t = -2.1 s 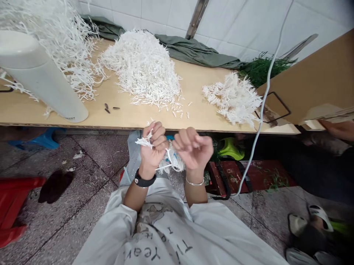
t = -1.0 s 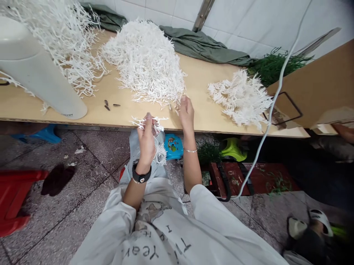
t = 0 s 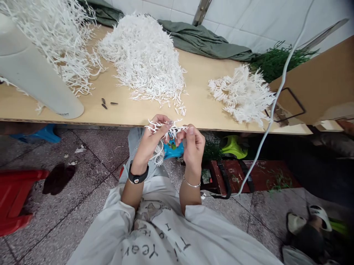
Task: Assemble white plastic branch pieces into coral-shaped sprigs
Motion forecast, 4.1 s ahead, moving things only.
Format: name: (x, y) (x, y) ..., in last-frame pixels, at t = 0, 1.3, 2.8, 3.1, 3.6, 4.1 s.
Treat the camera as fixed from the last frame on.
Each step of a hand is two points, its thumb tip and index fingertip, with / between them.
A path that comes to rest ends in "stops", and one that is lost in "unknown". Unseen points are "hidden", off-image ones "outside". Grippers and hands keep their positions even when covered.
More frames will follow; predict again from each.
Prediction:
white plastic branch sprig: (165, 133) (167, 137) (160, 127) (158, 129) (166, 146) (181, 151)
left hand: (171, 123)/(168, 125) (173, 132)/(165, 143) (163, 118)/(166, 128) (160, 117)/(162, 126) (168, 121)/(168, 132) (178, 132)/(181, 143)
right hand: (188, 128)/(180, 141) (186, 135)/(183, 138) (171, 124)/(170, 123) (169, 130)/(166, 138) (176, 149)/(173, 159) (215, 151)/(208, 158)

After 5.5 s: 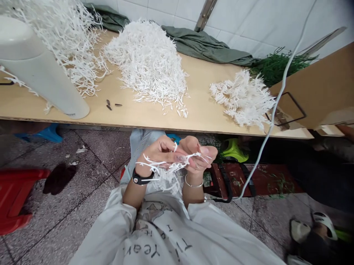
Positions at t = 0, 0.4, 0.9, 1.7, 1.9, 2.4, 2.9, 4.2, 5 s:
white plastic branch sprig: (169, 167) (149, 169) (153, 144) (157, 153) (157, 155) (168, 167) (174, 170) (165, 157) (159, 155)
left hand: (183, 158)/(186, 170) (148, 125)/(156, 140) (154, 120)/(163, 118) (163, 123)/(169, 131) (160, 128)/(168, 132) (177, 137)/(173, 148) (173, 140)/(174, 155) (175, 130)/(181, 139) (151, 122)/(164, 126)
right hand: (201, 151)/(204, 159) (235, 118)/(227, 132) (183, 105)/(181, 110) (167, 132)/(167, 136) (167, 133)/(168, 138) (187, 139)/(186, 146) (202, 143)/(199, 149) (174, 145)/(179, 150) (186, 111)/(185, 107)

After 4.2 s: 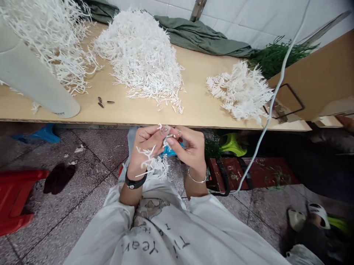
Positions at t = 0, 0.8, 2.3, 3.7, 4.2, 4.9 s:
white plastic branch sprig: (157, 155) (149, 153) (142, 143) (145, 145) (133, 157) (143, 146)
left hand: (165, 126)/(173, 135) (138, 119)/(154, 122) (133, 113)/(146, 116) (148, 118)/(157, 127) (117, 120)/(135, 124) (111, 110)/(138, 102)
right hand: (166, 141)/(172, 147) (180, 106)/(179, 102) (186, 107)/(187, 102) (160, 146)/(162, 152) (185, 109)/(184, 116) (165, 100)/(178, 91)

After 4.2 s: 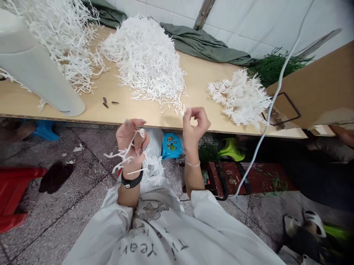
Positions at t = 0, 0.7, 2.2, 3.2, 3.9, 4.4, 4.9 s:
white plastic branch sprig: (141, 156) (148, 147) (169, 153) (171, 155) (170, 145) (175, 150) (175, 142)
left hand: (127, 120)/(143, 124) (118, 110)/(146, 104) (172, 151)/(179, 138) (181, 138)/(180, 149) (174, 140)/(172, 151) (180, 153)/(167, 155) (183, 138)/(167, 152)
right hand: (189, 112)/(188, 119) (169, 103)/(182, 95) (186, 142)/(180, 142) (184, 143)/(182, 143) (183, 148)/(185, 150) (199, 150)/(198, 161) (204, 146)/(199, 155)

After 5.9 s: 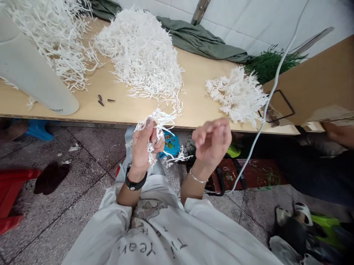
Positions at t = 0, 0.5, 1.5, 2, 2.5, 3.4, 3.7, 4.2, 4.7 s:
white plastic branch sprig: (158, 132) (160, 127) (158, 135) (165, 139) (170, 147) (172, 148) (163, 146) (141, 144) (155, 142)
left hand: (151, 117)/(151, 139) (161, 124)/(162, 141) (158, 126)/(161, 147) (172, 136)/(166, 154) (174, 135)/(162, 155) (173, 140)/(169, 163) (168, 137)/(159, 159) (134, 131)/(139, 151) (153, 133)/(157, 151)
right hand: (217, 124)/(209, 134) (169, 133)/(167, 137) (192, 131)/(187, 137) (176, 139)/(174, 147) (194, 149)/(197, 158) (216, 145)/(192, 137) (184, 145)/(185, 160) (222, 143)/(212, 159) (191, 135)/(191, 131)

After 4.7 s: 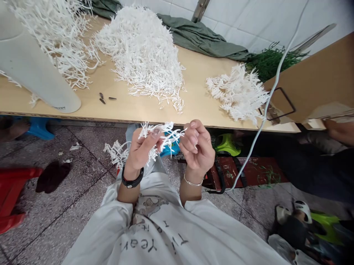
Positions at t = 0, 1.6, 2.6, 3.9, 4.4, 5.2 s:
white plastic branch sprig: (157, 139) (140, 143) (152, 133) (172, 157) (163, 138) (168, 146)
left hand: (155, 130)/(160, 148) (141, 127)/(144, 152) (148, 114)/(147, 133) (168, 142)/(165, 166) (165, 128)/(164, 150) (162, 129)/(157, 155)
right hand: (193, 131)/(193, 128) (201, 159)/(200, 171) (178, 129)/(178, 129) (219, 140)/(207, 160) (181, 136)/(176, 144) (212, 150)/(209, 161)

